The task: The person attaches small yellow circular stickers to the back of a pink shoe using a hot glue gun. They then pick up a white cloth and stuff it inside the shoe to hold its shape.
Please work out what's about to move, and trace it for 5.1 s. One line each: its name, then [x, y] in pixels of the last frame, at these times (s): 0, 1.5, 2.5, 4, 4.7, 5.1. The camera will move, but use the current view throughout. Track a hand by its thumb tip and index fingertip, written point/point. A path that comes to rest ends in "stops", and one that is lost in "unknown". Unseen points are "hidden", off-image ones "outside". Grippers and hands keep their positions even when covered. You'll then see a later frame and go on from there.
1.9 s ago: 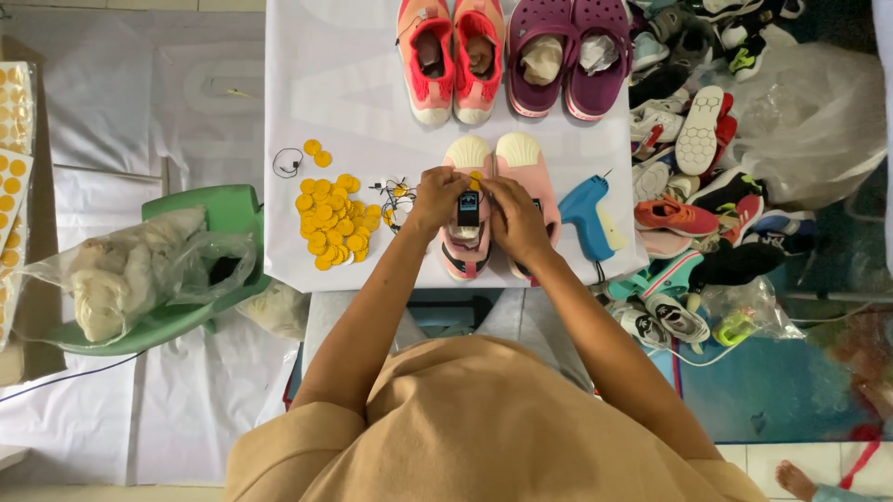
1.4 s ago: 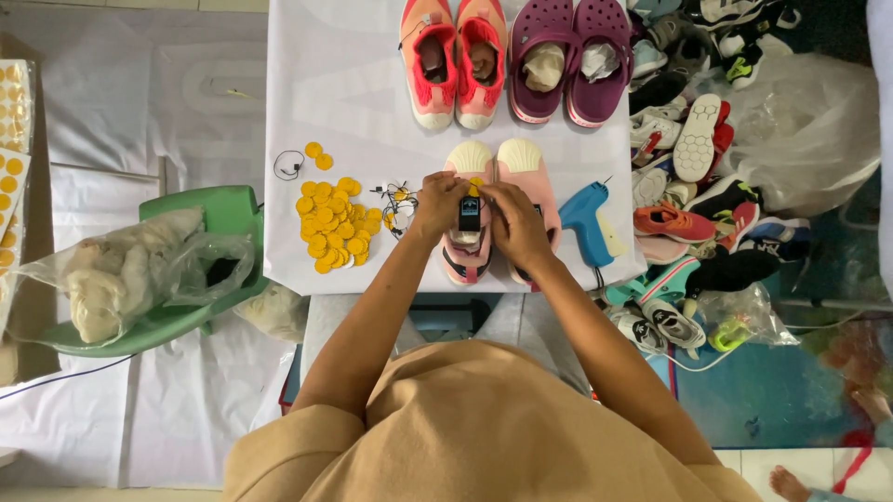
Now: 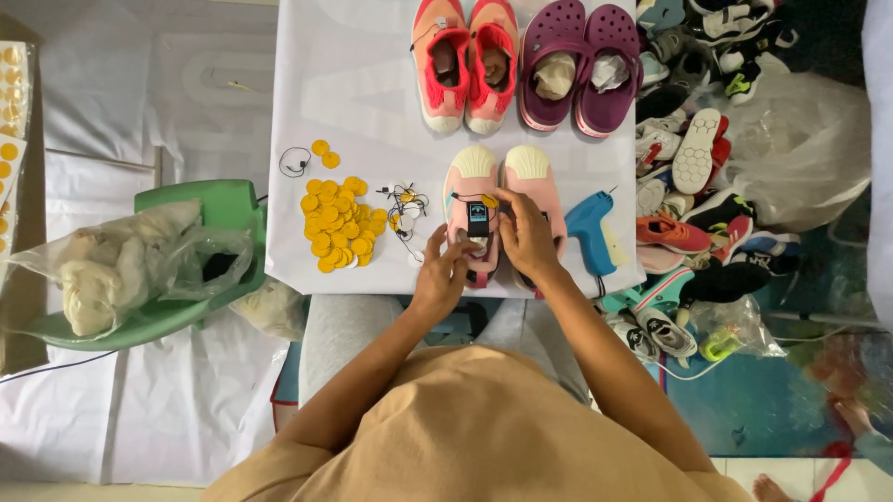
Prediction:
pink sneaker with yellow tag: [474, 216] [470, 220] [449, 207] [350, 100] stops
pink sneaker: [536, 216] [533, 220] [509, 226] stops
left hand: [460, 261]/[476, 249] [485, 284]/[466, 262] [470, 275]/[448, 257] [485, 296]/[479, 266] [474, 267]/[465, 259] [453, 256]/[451, 255]
right hand: [503, 217]/[495, 191] [517, 269]/[527, 238] [474, 277]/[485, 253] [475, 274]/[477, 253] [477, 275]/[484, 253] [480, 276]/[486, 254]

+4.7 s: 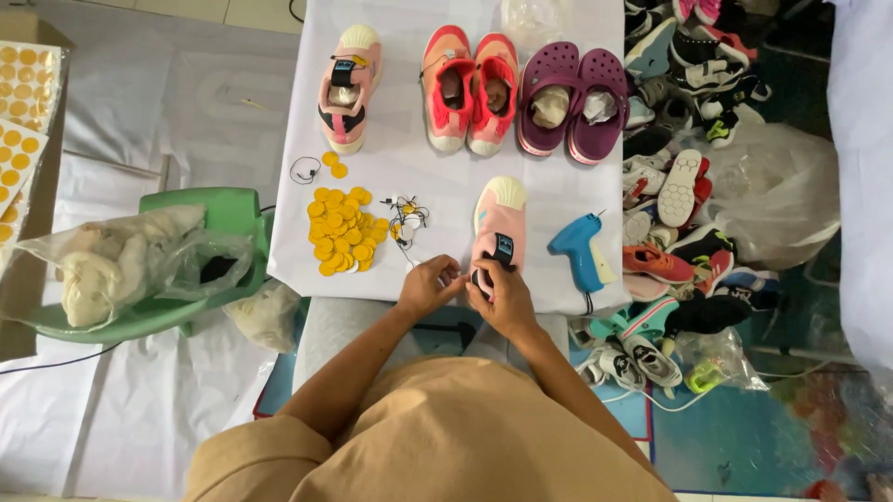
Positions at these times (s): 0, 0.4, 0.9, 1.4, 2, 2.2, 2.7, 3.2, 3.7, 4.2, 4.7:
pink sneaker: [498, 243] [500, 245] [500, 240] [499, 241] [507, 246] [505, 249] [516, 252] [545, 274] stops
white cloth wad: [88, 289] [88, 289] [88, 289] [88, 289] [88, 289] [88, 289] [88, 289] [88, 289] [88, 289] [88, 289] [178, 318]
left hand: [464, 281]/[455, 273] [444, 270]/[442, 268] [406, 244]/[408, 241] [423, 217]/[423, 208] [497, 273]/[507, 231] [482, 267]/[499, 228] [505, 280]/[496, 251] [423, 313]/[421, 315] [355, 348]/[354, 329] [243, 344]/[243, 337] [200, 345]/[170, 338]
right hand: [466, 288]/[475, 267] [469, 289]/[476, 268] [466, 286]/[475, 265] [463, 290]/[472, 268] [515, 268]/[526, 243] [523, 262]/[524, 250] [530, 267]/[530, 255] [523, 281]/[525, 240] [372, 369]/[351, 326] [368, 377]/[349, 337] [326, 399]/[290, 361]

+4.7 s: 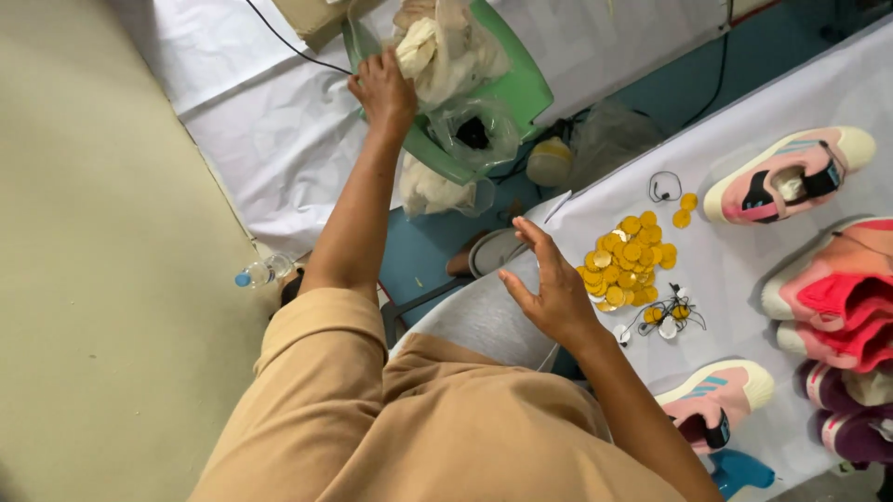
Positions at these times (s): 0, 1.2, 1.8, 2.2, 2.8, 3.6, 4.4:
white cloth wad: [416, 47] [768, 365] [753, 403] [765, 439] [710, 380] [732, 392] [783, 391]
left hand: [402, 87]/[392, 54] [699, 375]/[718, 303] [653, 440]/[734, 345] [778, 430]/[825, 405] [748, 328]/[744, 345] [778, 348]/[748, 371] [767, 365]/[722, 311]
right hand: [503, 278]/[522, 222] [717, 370]/[758, 350] [682, 378]/[703, 354] [685, 404]/[686, 384] [640, 348]/[667, 345] [636, 338]/[660, 337] [717, 390]/[776, 386]

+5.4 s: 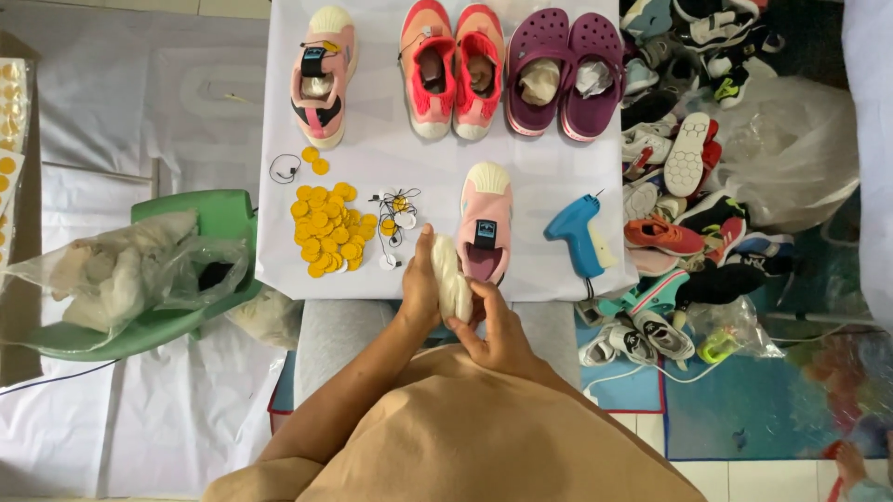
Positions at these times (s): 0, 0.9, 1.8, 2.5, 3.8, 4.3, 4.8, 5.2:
white cloth wad: [451, 279] [471, 289] [499, 272] [487, 283] [482, 288] [482, 285] [479, 286] [488, 279]
left hand: [428, 226]/[446, 245] [476, 281]/[472, 265] [494, 294]/[480, 254] [503, 301]/[479, 261] [485, 290]/[468, 264] [501, 294]/[468, 256] [497, 283]/[470, 259] [499, 291]/[478, 273]
right hand: [447, 321]/[469, 280] [467, 329]/[474, 306] [512, 299]/[509, 269] [475, 325]/[483, 289] [478, 326]/[489, 284] [481, 324]/[503, 274] [474, 333]/[492, 285] [493, 311]/[510, 272]

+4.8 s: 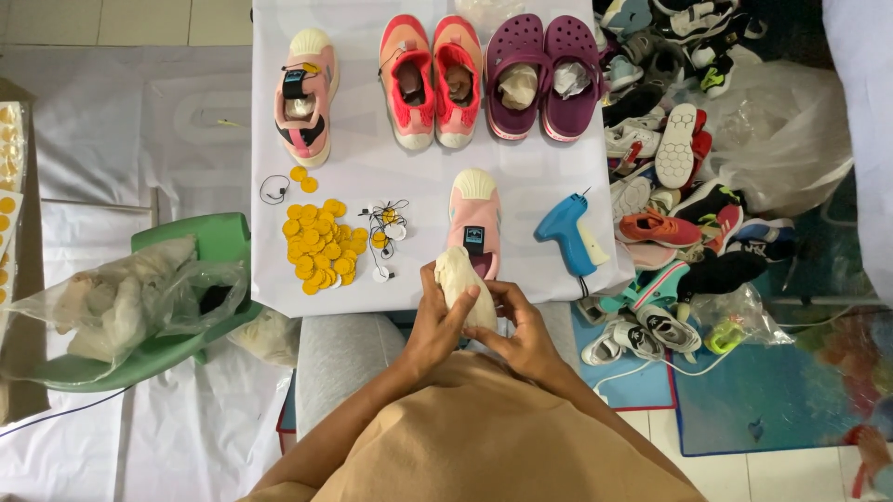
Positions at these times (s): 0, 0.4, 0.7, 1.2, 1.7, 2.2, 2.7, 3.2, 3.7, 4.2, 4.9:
white cloth wad: [465, 287] [474, 280] [477, 280] [474, 281] [475, 280] [483, 284] [477, 290] [478, 284] [474, 278] [470, 277] [477, 284]
left hand: [480, 282]/[455, 261] [484, 291]/[464, 274] [478, 288]/[469, 283] [479, 284]/[469, 285] [476, 287]/[468, 281] [455, 287]/[469, 259] [452, 293]/[470, 269] [451, 282]/[460, 259] [473, 291]/[458, 258] [473, 298]/[453, 255] [474, 301]/[459, 262]
right hand: [463, 334]/[479, 286] [480, 311]/[495, 272] [479, 312]/[497, 274] [495, 297]/[491, 283] [493, 302]/[493, 278] [482, 318]/[491, 276] [479, 326]/[483, 284] [483, 317]/[500, 282] [480, 312]/[499, 280] [481, 309]/[488, 273] [484, 325]/[492, 280]

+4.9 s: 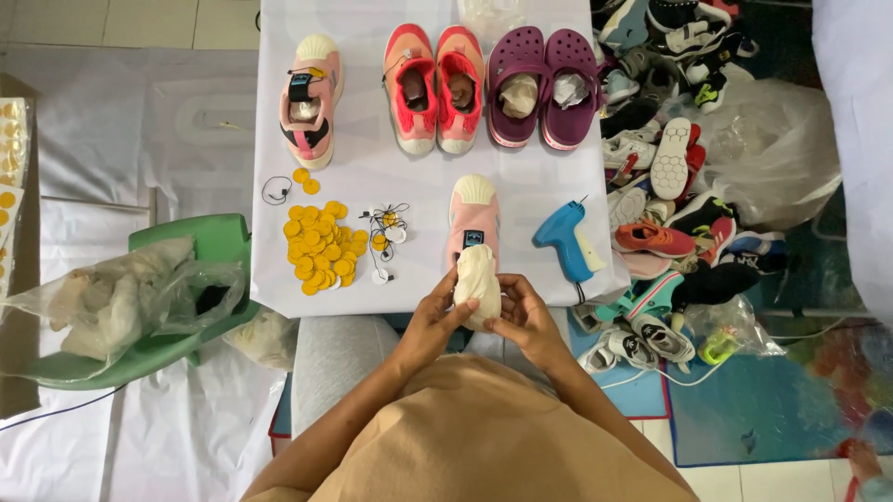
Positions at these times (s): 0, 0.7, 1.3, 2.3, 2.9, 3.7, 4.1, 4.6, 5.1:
white cloth wad: [477, 286] [475, 287] [467, 281] [467, 281] [472, 282] [469, 289] [449, 312] [480, 316] [476, 277]
left hand: [474, 302]/[459, 264] [475, 303]/[460, 266] [471, 297]/[450, 262] [460, 292]/[445, 262] [469, 299]/[459, 263] [470, 309]/[470, 289] [447, 285]/[451, 240] [515, 289]/[497, 303] [498, 245]/[496, 276]
right hand: [483, 326]/[491, 283] [479, 326]/[486, 277] [478, 318]/[496, 277] [477, 318]/[482, 291] [490, 307]/[486, 291] [492, 309]/[486, 290] [473, 324]/[465, 302] [469, 358]/[470, 330] [451, 306]/[451, 291]

